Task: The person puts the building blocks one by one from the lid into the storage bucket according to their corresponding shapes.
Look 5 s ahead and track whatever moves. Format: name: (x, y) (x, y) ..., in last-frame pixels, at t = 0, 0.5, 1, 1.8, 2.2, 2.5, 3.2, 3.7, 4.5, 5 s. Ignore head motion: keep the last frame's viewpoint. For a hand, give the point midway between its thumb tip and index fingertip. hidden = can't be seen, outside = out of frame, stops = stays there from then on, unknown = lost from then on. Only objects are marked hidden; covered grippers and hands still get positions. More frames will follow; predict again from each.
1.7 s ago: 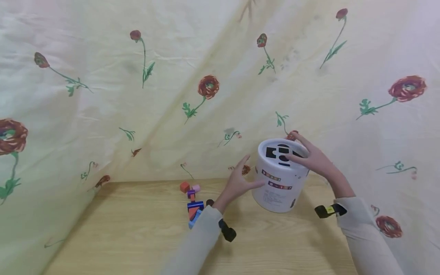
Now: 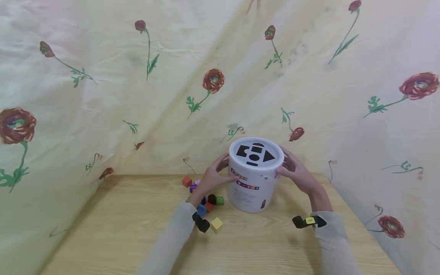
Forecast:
yellow cube block: (217, 225) (217, 225) (217, 225) (217, 225) (220, 223) (220, 207) (219, 171) (234, 152) (249, 143) (251, 144)
left hand: (242, 165) (237, 165) (231, 196) (223, 224) (226, 224) (225, 210) (225, 174) (239, 154) (254, 145) (257, 145)

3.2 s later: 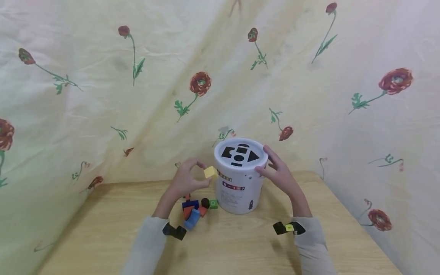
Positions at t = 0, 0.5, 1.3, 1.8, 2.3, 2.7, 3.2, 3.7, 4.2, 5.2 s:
yellow cube block: (210, 173) (223, 153) (239, 144) (241, 144) (241, 144) (241, 145) (242, 148) (242, 148) (242, 148) hidden
left hand: (216, 175) (229, 155) (243, 146) (247, 145) (247, 147) (247, 147) (249, 147) (250, 147) (249, 147) (244, 145)

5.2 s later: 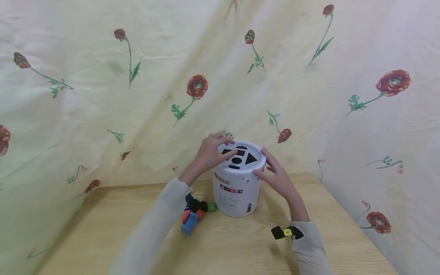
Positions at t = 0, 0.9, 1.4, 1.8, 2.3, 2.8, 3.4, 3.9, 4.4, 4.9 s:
dark cylinder block: (203, 206) (203, 206) (203, 206) (203, 206) (203, 205) (203, 205) (203, 202) (201, 191) (199, 180) (205, 164)
left hand: (242, 148) (211, 184) (213, 195) (212, 201) (212, 204) (211, 206) (210, 203) (209, 194) (206, 181) (212, 165)

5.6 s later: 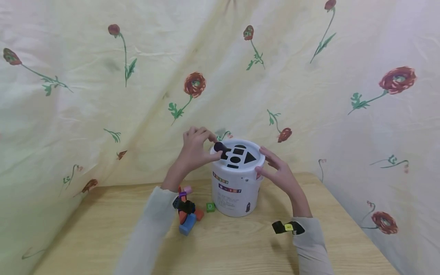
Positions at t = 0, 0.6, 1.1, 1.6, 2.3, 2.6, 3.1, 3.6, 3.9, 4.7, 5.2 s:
dark cylinder block: (219, 147) (231, 153) (232, 155) hidden hidden hidden hidden hidden hidden hidden hidden
left hand: (226, 148) (238, 153) (240, 155) (240, 155) (227, 155) (219, 163) (216, 188) (217, 203) (219, 205) (221, 210) (218, 210)

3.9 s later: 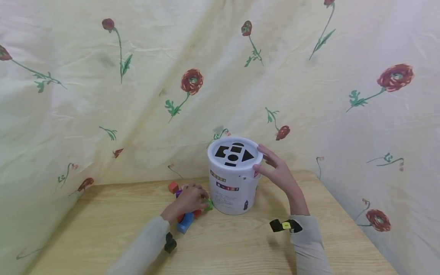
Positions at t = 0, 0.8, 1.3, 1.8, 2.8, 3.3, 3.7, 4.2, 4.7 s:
flat green square block: (208, 205) (209, 206) (206, 206) (203, 185) (221, 155) (231, 159) (232, 159) (232, 161) hidden
left hand: (216, 203) (218, 208) (216, 208) (212, 187) (229, 155) (238, 159) stops

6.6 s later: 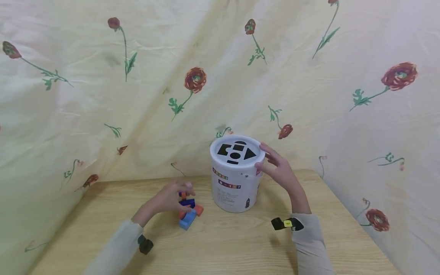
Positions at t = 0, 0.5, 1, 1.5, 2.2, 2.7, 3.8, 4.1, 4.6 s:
light blue arch block: (188, 219) (188, 219) (189, 218) (188, 209) (182, 184) (193, 154) (224, 144) (225, 145) (226, 149)
left hand: (200, 204) (197, 217) (197, 219) (197, 208) (193, 185) (205, 155) (237, 143) (237, 145) (237, 148)

